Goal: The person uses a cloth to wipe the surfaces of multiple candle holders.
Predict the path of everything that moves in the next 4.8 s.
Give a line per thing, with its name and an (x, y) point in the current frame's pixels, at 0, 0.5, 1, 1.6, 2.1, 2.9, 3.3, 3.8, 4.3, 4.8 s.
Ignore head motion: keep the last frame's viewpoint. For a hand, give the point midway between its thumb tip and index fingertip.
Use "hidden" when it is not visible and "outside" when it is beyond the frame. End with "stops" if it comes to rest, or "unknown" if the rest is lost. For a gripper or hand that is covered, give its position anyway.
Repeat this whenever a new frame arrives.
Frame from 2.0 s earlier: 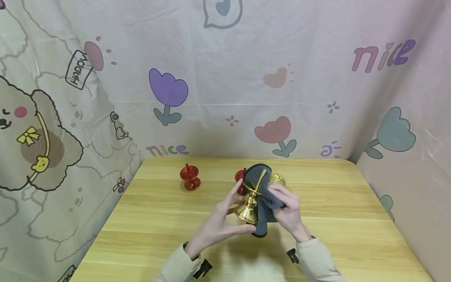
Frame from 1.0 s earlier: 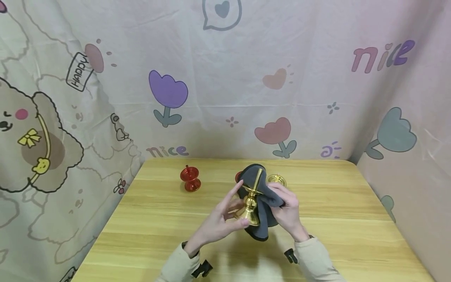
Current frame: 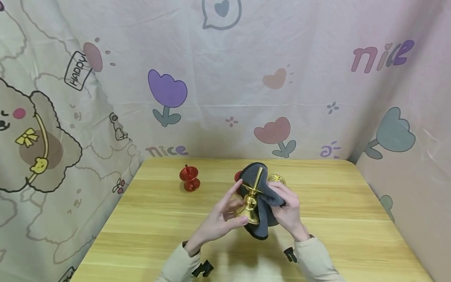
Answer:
gold candle holder: (251, 202) (249, 200) (248, 200) (248, 201) (249, 199) (245, 196) stops
right hand: (259, 193) (257, 192) (257, 192) (257, 192) (258, 192) (254, 202) (254, 201) (253, 198) stops

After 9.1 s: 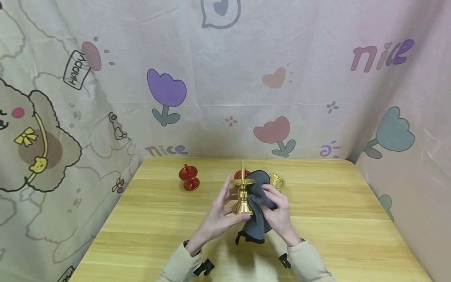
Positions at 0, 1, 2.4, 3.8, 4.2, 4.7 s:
gold candle holder: (243, 194) (236, 187) (241, 188) stops
dark gray cloth: (258, 205) (251, 206) (257, 199) (252, 211) (256, 194) (257, 200)
right hand: (251, 198) (247, 208) (254, 202) (251, 199) (251, 204) (255, 199)

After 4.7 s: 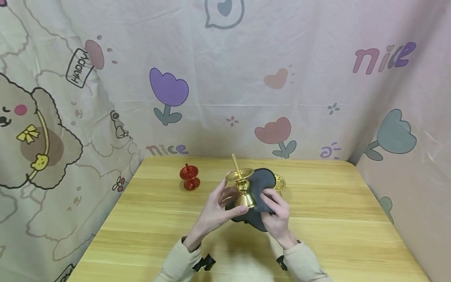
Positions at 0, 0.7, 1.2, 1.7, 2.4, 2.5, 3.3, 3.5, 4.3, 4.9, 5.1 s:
gold candle holder: (242, 186) (244, 184) (241, 188) (243, 185) (245, 184) (245, 183) (243, 185) (244, 186) (239, 194) (230, 186) (223, 182)
dark gray cloth: (259, 200) (254, 210) (258, 195) (253, 211) (256, 206) (255, 210) (253, 210) (256, 206) (255, 202) (259, 210) (258, 212)
left hand: (236, 190) (234, 188) (237, 189) (234, 189) (232, 188) (233, 187) (235, 188) (235, 188) (233, 189) (222, 180) (217, 176)

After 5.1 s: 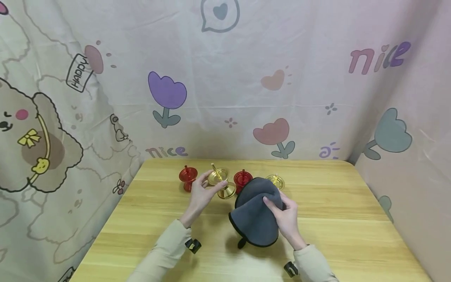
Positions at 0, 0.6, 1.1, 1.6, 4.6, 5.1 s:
red candle holder: (189, 179) (189, 179) (189, 179) (189, 179) (236, 201) (238, 209)
left hand: (216, 177) (215, 177) (215, 178) (208, 180) (242, 193) (247, 205)

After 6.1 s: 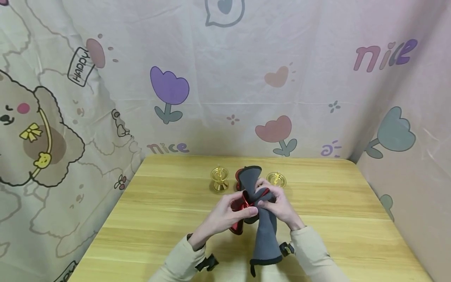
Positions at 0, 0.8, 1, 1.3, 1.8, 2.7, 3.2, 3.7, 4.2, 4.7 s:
red candle holder: (243, 211) (243, 209) (243, 209) (242, 209) (242, 208) (242, 205) (245, 205) (249, 194) (248, 194) (248, 198)
dark gray cloth: (263, 214) (262, 212) (261, 208) (262, 213) (261, 208) (254, 204) (258, 205) (265, 199) (263, 200) (261, 202)
left hand: (254, 206) (253, 208) (253, 206) (251, 209) (251, 206) (244, 195) (244, 193) (245, 199) (243, 198) (239, 197)
right hand: (251, 202) (254, 202) (258, 196) (249, 203) (257, 192) (246, 203) (251, 201) (255, 193) stops

